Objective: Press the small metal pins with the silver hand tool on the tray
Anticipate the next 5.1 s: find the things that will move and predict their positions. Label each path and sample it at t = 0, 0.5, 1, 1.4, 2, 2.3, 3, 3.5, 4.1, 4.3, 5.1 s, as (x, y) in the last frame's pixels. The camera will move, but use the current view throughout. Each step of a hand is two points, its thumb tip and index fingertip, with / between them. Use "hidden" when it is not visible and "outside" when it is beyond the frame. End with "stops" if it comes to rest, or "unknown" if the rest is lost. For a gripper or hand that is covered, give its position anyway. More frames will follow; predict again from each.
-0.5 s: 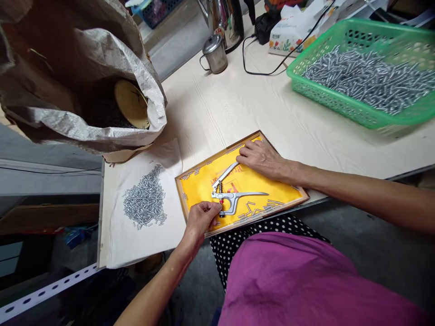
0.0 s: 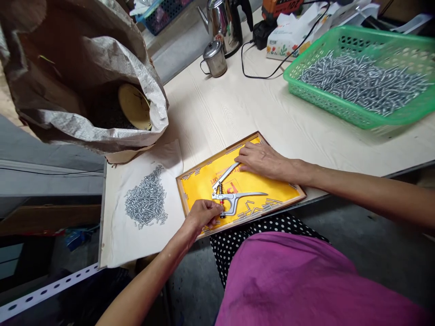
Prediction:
silver press pliers: (228, 192) (230, 193) (233, 187) (236, 187) (229, 191) stops
small metal pin: hidden hidden hidden hidden hidden hidden hidden (178, 194) (224, 207) stops
left hand: (231, 205)/(220, 215) (231, 206)/(220, 216) (238, 198)/(233, 177) (239, 192)/(234, 188) (220, 195)/(219, 195) (224, 218)/(221, 216) (163, 197)/(165, 199) (178, 198)/(181, 196) (228, 205)/(224, 212) (229, 204)/(224, 212) (232, 206)/(225, 214)
right hand: (241, 168)/(240, 164) (252, 199)/(237, 169) (246, 190)/(241, 176) (244, 185)/(246, 184) (249, 185)/(249, 188) (252, 185)/(250, 190) (253, 186)/(248, 190) (251, 186)/(248, 190) (250, 184)/(249, 189) (250, 184)/(249, 188) (243, 192)/(233, 175)

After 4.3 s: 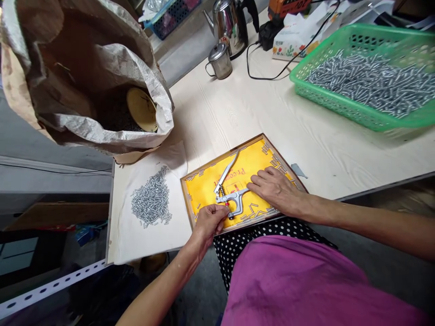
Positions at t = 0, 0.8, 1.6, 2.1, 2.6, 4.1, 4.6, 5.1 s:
silver press pliers: (232, 193) (232, 193) (236, 190) (243, 188) (235, 191) (231, 190) (234, 195) (234, 193)
left hand: (233, 206)/(228, 214) (236, 209)/(229, 216) (242, 200)/(232, 181) (244, 193)/(243, 187) (242, 202)/(239, 202) (258, 202)/(258, 197) (162, 203)/(167, 206) (174, 198)/(177, 200)
right hand: (255, 186)/(254, 191) (247, 195)/(237, 177) (249, 194)/(242, 175) (253, 185)/(251, 185) (253, 187)/(252, 189) (243, 159)/(245, 164) (252, 196)/(254, 195) (250, 191)/(255, 193)

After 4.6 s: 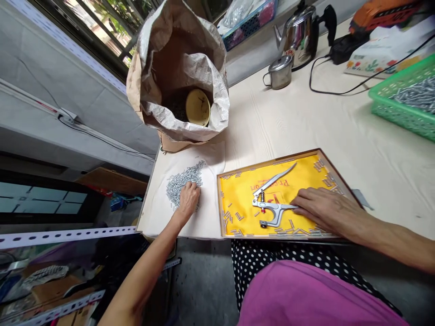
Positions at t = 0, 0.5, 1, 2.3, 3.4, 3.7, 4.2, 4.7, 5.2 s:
silver press pliers: (271, 202) (271, 200) (274, 197) (276, 197) (288, 193) (289, 192) (274, 189) (274, 201) (273, 200)
small metal pin: hidden (209, 189) (266, 208) (270, 213) hidden hidden hidden hidden hidden
left hand: (195, 191)/(198, 195) (210, 189)/(211, 191) (270, 210)/(265, 213) (277, 210)/(260, 221) (292, 201)/(290, 183) (292, 194)/(287, 194) (297, 207)/(297, 209) (209, 187)/(208, 189) (197, 189)/(198, 191)
right hand: (294, 209)/(294, 209) (293, 203)/(297, 207) (300, 199)/(299, 202) (295, 201)/(280, 170) (296, 201)/(293, 184) (292, 191)/(296, 192) (298, 173)/(299, 177) (297, 211)/(293, 206) (297, 215)/(290, 209)

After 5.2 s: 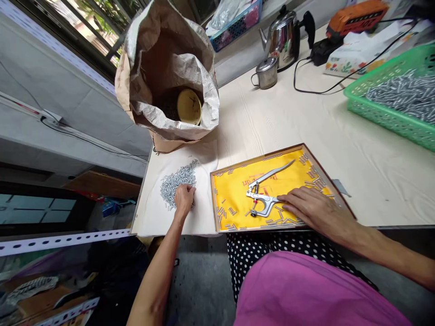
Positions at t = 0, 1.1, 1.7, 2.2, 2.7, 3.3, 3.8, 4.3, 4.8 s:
silver press pliers: (263, 194) (266, 192) (267, 193) (267, 192) (267, 193) (266, 192) (280, 188) (283, 185) (274, 204)
small metal pin: (194, 187) (260, 204) (257, 204) (259, 206) (259, 207) hidden hidden hidden hidden
left hand: (192, 188)/(192, 191) (257, 207)/(259, 207) (262, 202)/(253, 212) (269, 204)/(254, 213) (268, 205)/(253, 213) (265, 201)/(261, 195) (278, 195)/(278, 180) (280, 191)/(277, 182) unknown
right hand: (285, 206)/(279, 202) (288, 199)/(288, 204) (289, 199)/(289, 204) (291, 199)/(289, 204) (283, 202)/(272, 172) (281, 198)/(278, 180) (285, 194)/(286, 183) (284, 190)/(282, 177) (263, 201)/(248, 182)

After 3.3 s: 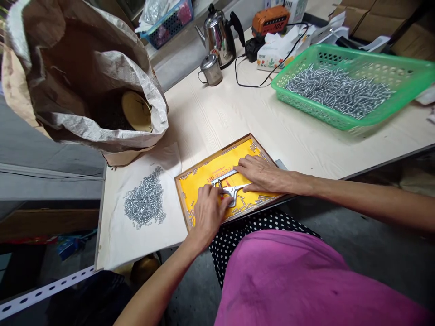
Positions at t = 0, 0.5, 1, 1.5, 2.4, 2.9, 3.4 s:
silver press pliers: (228, 186) (238, 179) (240, 175) (227, 191) (228, 184) (223, 185) (234, 183)
left hand: (228, 195)/(224, 190) (239, 186)/(237, 173) (239, 182)/(237, 174) unknown
right hand: (242, 188)/(237, 173) (244, 184)/(244, 173) (242, 181)/(239, 169) (222, 196)/(206, 182) (249, 189)/(245, 183) (238, 184)/(239, 187) (251, 182)/(253, 184)

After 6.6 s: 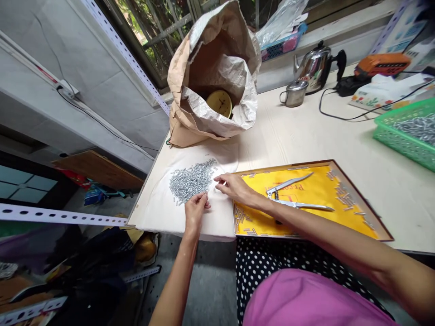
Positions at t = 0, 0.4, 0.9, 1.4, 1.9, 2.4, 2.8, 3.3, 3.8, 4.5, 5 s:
silver press pliers: (285, 199) (286, 198) (285, 199) (286, 198) (287, 199) (283, 200) (292, 197) (299, 201) (283, 199) (281, 202) (283, 199)
small metal pin: (206, 194) (262, 203) (280, 210) (279, 212) (281, 212) (280, 213) hidden hidden hidden hidden hidden
left hand: (211, 192)/(207, 193) (268, 205)/(259, 207) (288, 210)/(277, 216) (281, 213)/(277, 217) (289, 215)/(276, 216) (285, 214)/(275, 219) (301, 207)/(298, 185) (304, 204)/(300, 199) (279, 210)/(269, 219) (273, 210)/(267, 220) (291, 210)/(272, 217)
right hand: (219, 186)/(215, 184) (296, 206)/(293, 204) (312, 204)/(308, 210) (313, 206)/(310, 211) (312, 206)/(308, 208) (305, 206)/(301, 187) (307, 209)/(301, 187) (311, 201)/(309, 200) (306, 206)/(300, 200) (307, 208)/(302, 210) (311, 206)/(303, 208)

